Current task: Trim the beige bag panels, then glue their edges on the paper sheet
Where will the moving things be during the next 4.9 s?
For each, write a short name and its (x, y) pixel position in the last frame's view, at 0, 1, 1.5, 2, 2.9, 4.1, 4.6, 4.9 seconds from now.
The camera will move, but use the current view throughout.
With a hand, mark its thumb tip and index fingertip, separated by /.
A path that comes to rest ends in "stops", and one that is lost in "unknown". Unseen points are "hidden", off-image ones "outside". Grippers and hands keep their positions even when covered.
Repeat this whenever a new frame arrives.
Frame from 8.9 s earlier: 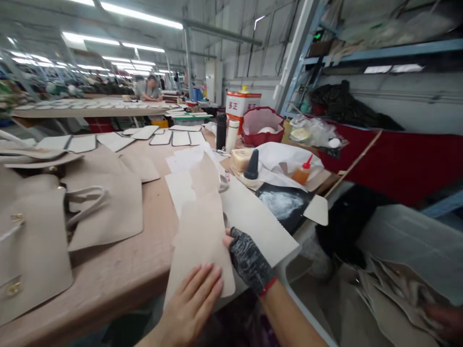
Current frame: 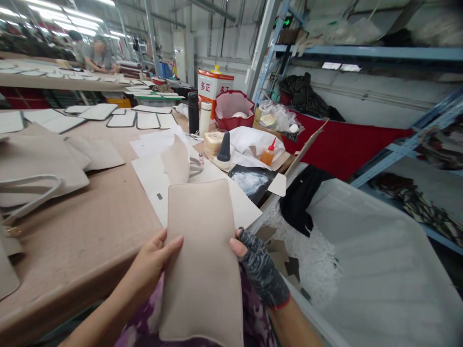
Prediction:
beige bag panel with handle: (201, 260) (184, 270) (166, 281) (164, 289) (194, 262) hidden hidden hidden
beige bag panel with handle: (7, 265) (7, 265) (7, 265) (7, 265) (7, 265) (7, 265) outside outside
left hand: (182, 239)/(180, 224) (176, 236)/(174, 226) (195, 257)/(182, 273) (189, 252)/(184, 272) (203, 237)/(207, 233) (135, 237)/(135, 226) outside outside
right hand: (234, 237)/(225, 237) (214, 260)/(216, 264) (192, 258)/(195, 263) (194, 255)/(196, 262) unknown

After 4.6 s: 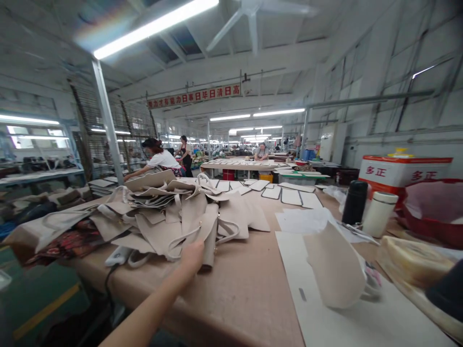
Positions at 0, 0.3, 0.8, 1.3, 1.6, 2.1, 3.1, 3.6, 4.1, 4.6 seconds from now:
beige bag panel with handle: (205, 231) (213, 223) outside outside (307, 277) (291, 257) (294, 246) stops
beige bag panel with handle: (211, 246) (211, 246) (211, 246) (211, 246) (211, 246) (215, 236) (232, 247) (259, 296) (263, 301) (260, 318)
left hand: (202, 247)/(201, 248) (197, 236)/(209, 229) (295, 319)/(303, 338) (287, 285)/(299, 277) (238, 259)/(242, 248) (214, 240)/(215, 239) (230, 264)/(235, 256) (234, 281)/(246, 282) (237, 289)/(241, 271) (233, 298)/(239, 280)

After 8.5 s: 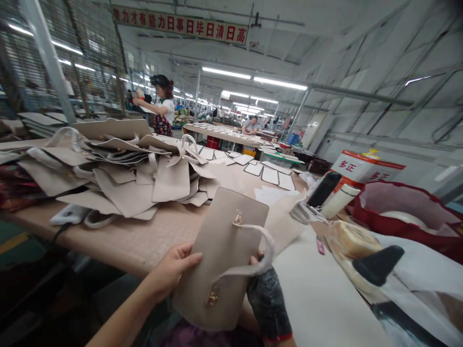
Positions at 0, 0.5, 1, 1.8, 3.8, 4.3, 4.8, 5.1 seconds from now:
beige bag panel with handle: (223, 258) (224, 237) (233, 261) (227, 253) hidden hidden hidden hidden
beige bag panel with handle: (221, 178) (221, 178) (221, 178) (221, 178) (219, 178) (228, 179) (241, 204) (239, 262)
left hand: (204, 252)/(209, 246) (211, 261)/(222, 249) (233, 284)/(242, 281) (236, 277)/(235, 279) (218, 188)/(215, 186) (222, 184)/(220, 185) (220, 209)/(221, 206) (199, 277)/(205, 271)

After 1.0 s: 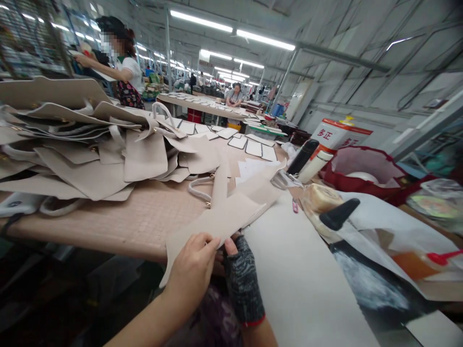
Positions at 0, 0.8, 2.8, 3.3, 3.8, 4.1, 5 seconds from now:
beige bag panel with handle: (200, 154) (200, 154) (196, 151) (208, 153) (216, 174) (213, 230) (221, 250)
left hand: (213, 249)/(222, 245) (216, 243)/(215, 244) (197, 163)/(195, 161) (202, 158)/(200, 160) (198, 183)/(200, 180) (179, 248)/(187, 242) (190, 267)/(197, 261)

